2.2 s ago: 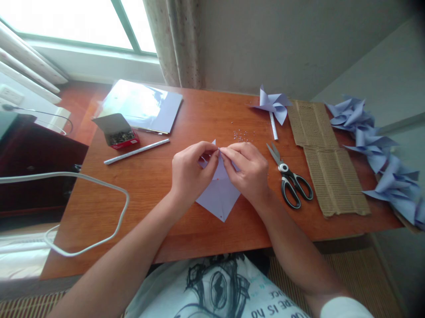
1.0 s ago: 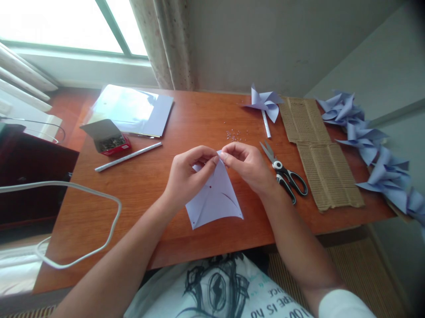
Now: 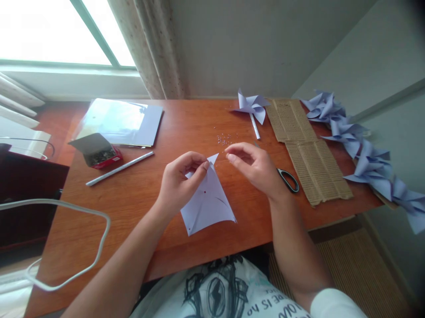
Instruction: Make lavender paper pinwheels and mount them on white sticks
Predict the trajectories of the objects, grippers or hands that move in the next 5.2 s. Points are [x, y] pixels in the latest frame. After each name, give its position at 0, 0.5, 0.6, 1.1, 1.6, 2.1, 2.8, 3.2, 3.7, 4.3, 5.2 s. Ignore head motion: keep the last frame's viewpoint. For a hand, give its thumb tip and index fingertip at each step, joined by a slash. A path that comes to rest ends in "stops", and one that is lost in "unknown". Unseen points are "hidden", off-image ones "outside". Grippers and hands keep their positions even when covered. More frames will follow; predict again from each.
black and white scissors: [278, 172] [272, 169] [270, 168] [244, 174] [239, 174] [239, 174] [238, 174] [239, 172] [236, 171] stops
left hand: [212, 165]/[208, 167] [213, 165]/[210, 167] [214, 165]/[210, 167] [214, 166]/[213, 168] [214, 170]/[216, 170] [213, 169]/[213, 171] [216, 167]/[212, 170] [219, 175]/[216, 164] [223, 174]/[214, 164] [221, 171]/[214, 167] [222, 172]/[220, 165]
right hand: [230, 156]/[227, 154] [277, 185]/[279, 171] [274, 183]/[277, 171] [245, 196]/[243, 167] [243, 189]/[241, 162] [244, 187]/[242, 163] [244, 186]/[240, 164] [243, 183]/[241, 162] [246, 182]/[241, 161] [237, 190]/[239, 163] [236, 188]/[238, 161]

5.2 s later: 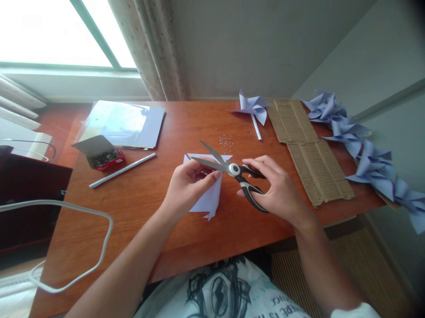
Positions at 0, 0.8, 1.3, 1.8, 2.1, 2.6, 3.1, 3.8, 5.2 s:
lavender paper square with diagonal slits: [207, 188] [207, 188] [207, 189] [207, 188] [204, 186] [201, 188] [201, 188] [202, 188] [196, 184]
black and white scissors: [238, 172] [237, 172] [237, 173] [238, 171] [247, 162] [252, 159] [252, 163] [269, 171] [266, 171]
left hand: [225, 174]/[222, 167] [226, 174]/[222, 167] [225, 174]/[222, 166] [225, 173]/[222, 168] [223, 172]/[216, 168] [220, 169]/[214, 165] [220, 169]/[214, 165] [221, 170]/[215, 166] [217, 167]/[210, 162]
right hand: [238, 190]/[241, 163] [238, 190]/[241, 162] [238, 189]/[241, 162] [238, 188]/[241, 163] [250, 176]/[242, 174] [261, 164]/[242, 168] [247, 176]/[250, 165] [272, 184]/[275, 168] [218, 181]/[217, 165]

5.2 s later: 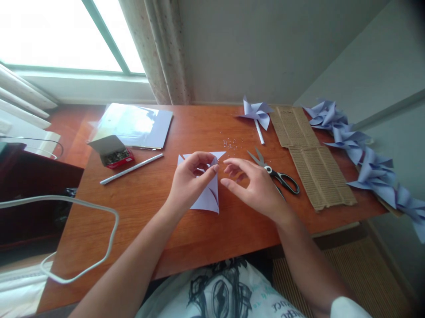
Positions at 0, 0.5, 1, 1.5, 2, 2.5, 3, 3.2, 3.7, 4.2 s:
lavender paper square with diagonal slits: [203, 184] [198, 181] [202, 184] [207, 189] [207, 186] [205, 186] [205, 187] [207, 188] [210, 189] [213, 178]
left hand: [222, 168]/[215, 163] [219, 168]/[216, 163] [220, 166]/[215, 168] [225, 169]/[221, 172] [225, 170]/[220, 170] [223, 168]/[217, 171] [224, 170]/[219, 173] [225, 171]/[221, 173] [222, 169]/[220, 167] [193, 151]/[191, 149]
right hand: [223, 181]/[222, 166] [223, 169]/[217, 166] [226, 170]/[219, 167] [222, 168]/[222, 171] [222, 166]/[223, 169] [224, 168]/[222, 167] [223, 170]/[223, 172] [225, 168]/[226, 173] [227, 166]/[228, 171] [238, 158]/[238, 161]

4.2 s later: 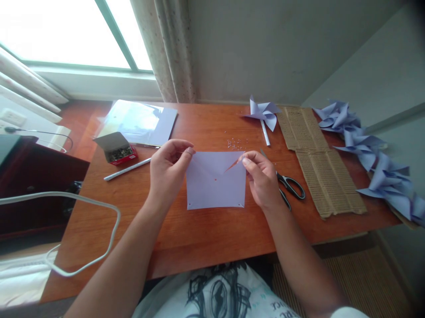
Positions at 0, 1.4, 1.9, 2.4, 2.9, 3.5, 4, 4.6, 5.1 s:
lavender paper square with diagonal slits: [215, 179] [215, 173] [205, 172] [204, 172] [199, 179] [211, 195] stops
left hand: [196, 151]/[194, 149] [203, 153]/[199, 156] [192, 148]/[189, 151] [192, 149]/[190, 152] [205, 158]/[204, 161] [222, 175]/[224, 177] [227, 172]/[226, 173] [225, 174]/[226, 174] [226, 168]/[225, 174]
right hand: [242, 160]/[242, 163] [247, 157]/[247, 159] [238, 162]/[238, 167] [233, 163]/[233, 169] [248, 154]/[246, 161] [229, 168]/[227, 170] [229, 170]/[226, 172] [228, 171]/[224, 172] [229, 172]/[220, 172]

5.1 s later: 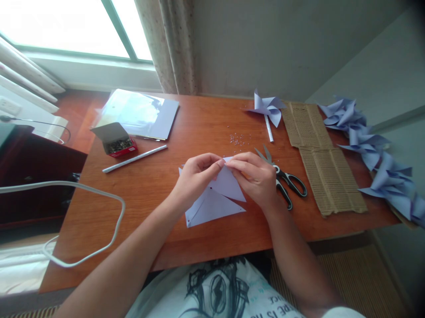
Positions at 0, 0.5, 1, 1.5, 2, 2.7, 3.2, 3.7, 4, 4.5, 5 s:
left hand: [229, 162]/[228, 169] [231, 164]/[228, 169] [228, 168]/[227, 171] [228, 164]/[228, 169] [229, 164]/[227, 170] [229, 165]/[227, 170] [230, 166]/[226, 171] [229, 167]/[226, 171] [226, 168]/[228, 171] stops

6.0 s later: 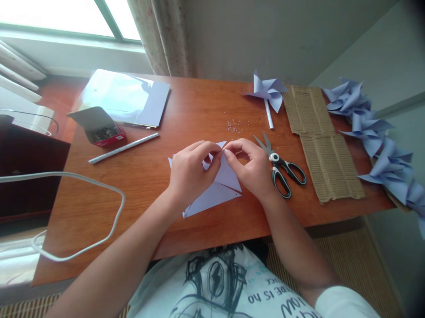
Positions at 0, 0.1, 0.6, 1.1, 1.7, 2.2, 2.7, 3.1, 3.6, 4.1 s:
lavender paper square with diagonal slits: [208, 178] [209, 178] [211, 180] [215, 179] [214, 178] [211, 176] [210, 177] [204, 190] stops
right hand: [226, 152]/[224, 155] [226, 152]/[224, 154] [226, 155]/[224, 158] [225, 154]/[222, 160] [228, 150]/[225, 154] [224, 156]/[215, 151] [228, 153]/[217, 152] [224, 153]/[224, 152] [228, 163]/[228, 166] [227, 167]/[231, 172]

